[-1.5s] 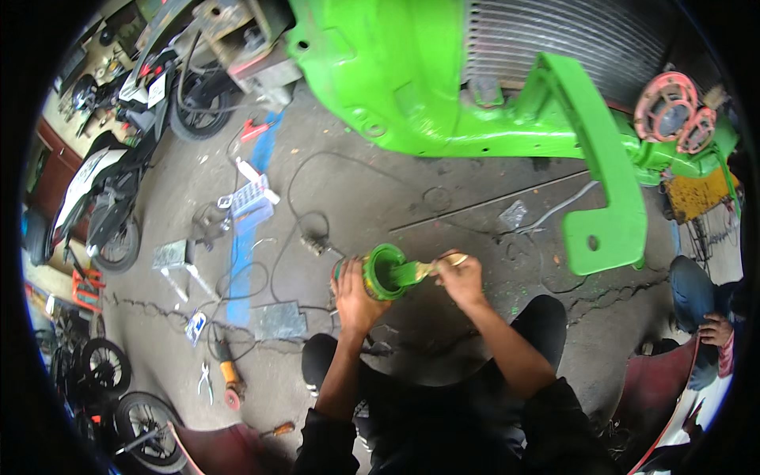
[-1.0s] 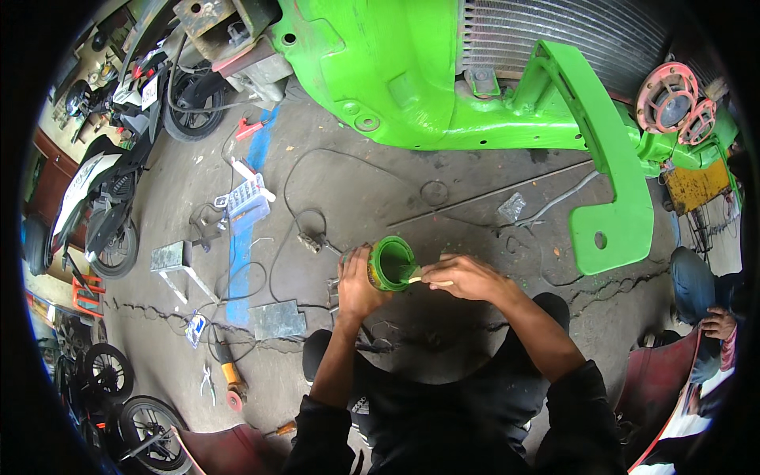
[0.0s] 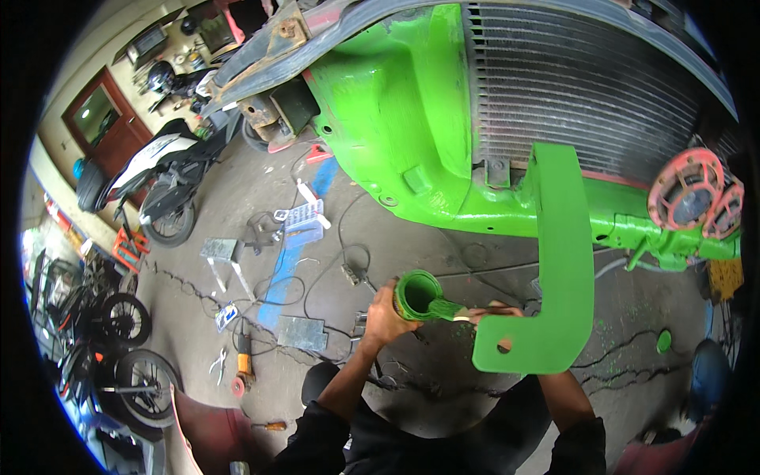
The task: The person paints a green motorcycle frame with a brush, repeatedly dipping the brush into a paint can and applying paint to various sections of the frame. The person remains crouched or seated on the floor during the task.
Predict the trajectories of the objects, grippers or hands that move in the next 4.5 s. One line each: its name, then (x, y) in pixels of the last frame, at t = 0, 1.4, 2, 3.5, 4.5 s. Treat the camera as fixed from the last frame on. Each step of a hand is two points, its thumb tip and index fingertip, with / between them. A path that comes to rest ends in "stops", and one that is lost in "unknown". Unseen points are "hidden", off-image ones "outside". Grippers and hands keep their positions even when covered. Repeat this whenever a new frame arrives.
open can of green paint: (417, 296) (393, 308) (383, 318) (390, 322) (399, 326)
wooden-handled paintbrush: (465, 313) (384, 265) (331, 171) (324, 197) (343, 195)
left hand: (419, 319)/(394, 278) (394, 331)/(380, 293) (384, 341)/(372, 304) (387, 344)/(381, 311) (396, 348)/(395, 310)
right hand: (480, 334)/(473, 321) (368, 272)/(394, 260) (323, 166)/(323, 164) (325, 191)/(310, 187) (342, 195)/(333, 190)

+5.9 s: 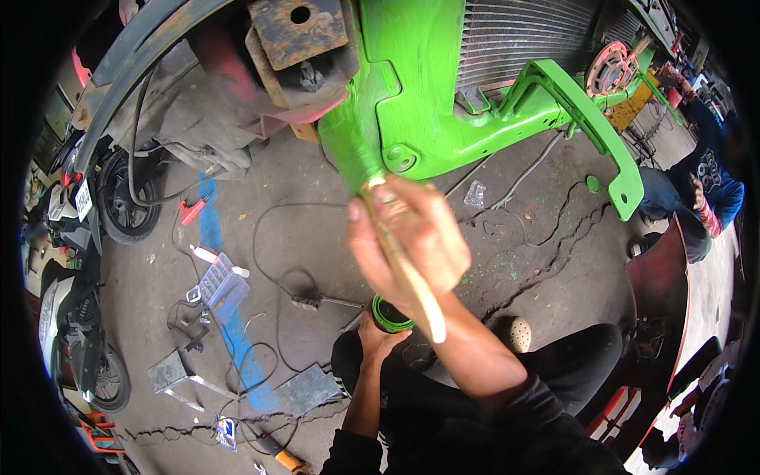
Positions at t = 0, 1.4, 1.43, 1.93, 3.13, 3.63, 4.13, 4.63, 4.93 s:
wooden-handled paintbrush: (378, 199) (460, 203) (464, 205) (430, 219) (450, 145) (464, 113) (464, 185) (413, 181) (467, 189)
right hand: (352, 199)/(372, 199) (421, 207)/(466, 205) (425, 207)/(470, 205) (402, 214)/(426, 211) (446, 152)/(448, 143) (439, 111)/(436, 90) (446, 180)/(466, 173) (384, 180)/(418, 180) (430, 189)/(466, 191)

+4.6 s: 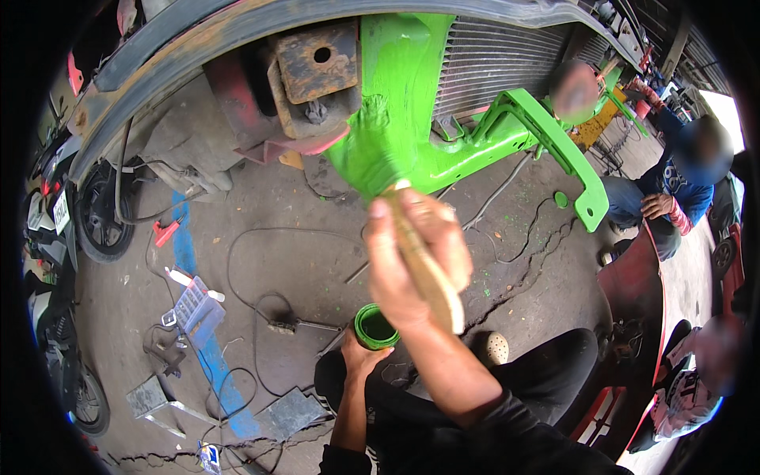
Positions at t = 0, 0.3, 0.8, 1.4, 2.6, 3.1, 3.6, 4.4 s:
wooden-handled paintbrush: (398, 204) (448, 210) (442, 204) (394, 217) (398, 235) (401, 245) (414, 244) (389, 248)
right hand: (371, 204)/(404, 203) (415, 211)/(447, 213) (410, 205)/(440, 208) (369, 216)/(391, 215) (381, 229)/(390, 230) (390, 243)/(392, 239) (406, 241)/(408, 247) (375, 240)/(379, 255)

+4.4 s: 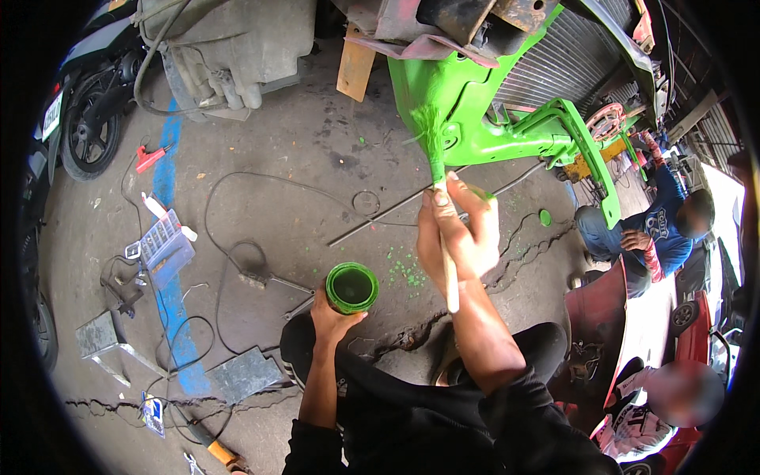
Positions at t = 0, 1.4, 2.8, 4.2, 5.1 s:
open can of green paint: (351, 289) (351, 296) (347, 305) (352, 304) (359, 302)
wooden-handled paintbrush: (441, 199) (417, 200) (417, 211) (425, 235) (448, 241)
left hand: (364, 313)/(334, 279) (361, 321)/(332, 285) (358, 327)/(329, 293) (361, 328)/(334, 292) (370, 327)/(345, 293)
right hand: (425, 190)/(432, 203) (397, 204)/(416, 197) (396, 209)/(411, 213) (409, 229)/(420, 234) (441, 239)/(454, 239)

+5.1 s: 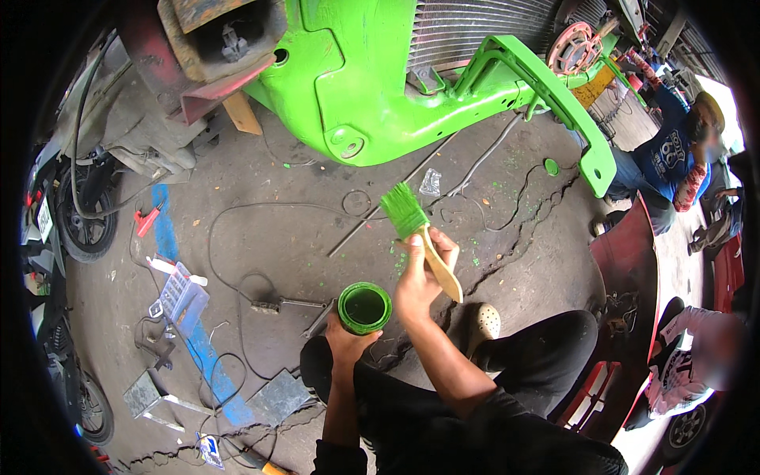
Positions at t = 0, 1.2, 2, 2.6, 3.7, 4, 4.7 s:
open can of green paint: (363, 309) (320, 301) (333, 275) (350, 270) (363, 259) (367, 256) (377, 247)
wooden-handled paintbrush: (422, 236) (326, 297) (366, 266) (357, 271) (421, 243) (408, 264) (434, 257)
left hand: (380, 332)/(347, 304) (336, 315)/(285, 285) (346, 294)/(298, 260) (358, 293)/(325, 249) (369, 281)/(336, 238) (371, 281)/(341, 234) (383, 274)/(352, 229)
right hand: (413, 236)/(429, 232) (332, 305)/(319, 298) (383, 255)/(373, 254) (354, 279)/(347, 270) (437, 243)/(428, 234) (428, 275)/(408, 268) (456, 252)/(448, 252)

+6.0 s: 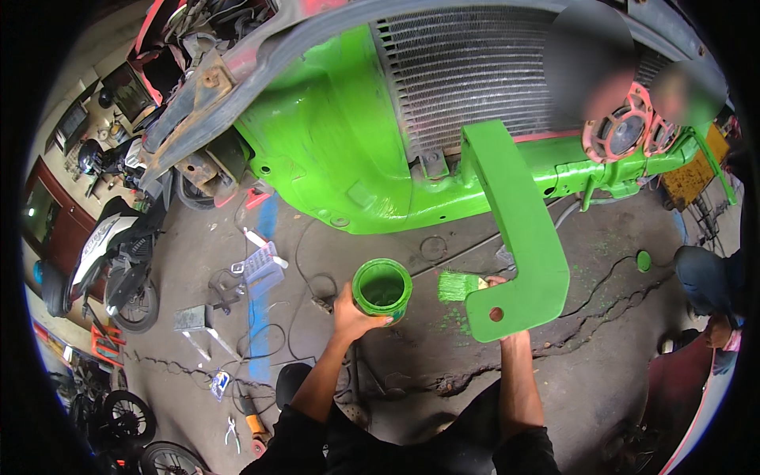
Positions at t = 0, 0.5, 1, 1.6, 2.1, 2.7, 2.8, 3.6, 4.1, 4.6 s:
open can of green paint: (381, 290) (367, 277) (358, 299) stops
wooden-handled paintbrush: (477, 285) (457, 286) (422, 269) (426, 254) (424, 267) (459, 264) (428, 260) (456, 261) (429, 254) (431, 258)
left hand: (388, 316)/(365, 277) (374, 303)/(355, 267) (360, 322)/(349, 288) stops
right hand: (504, 282)/(493, 276) (469, 291)/(476, 282) (426, 279)/(440, 266) (426, 263)/(442, 253) (426, 275)/(441, 267) (460, 270)/(473, 262) (435, 265)/(448, 258) (462, 279)/(470, 270) (436, 271)/(445, 262) (435, 276)/(444, 267)

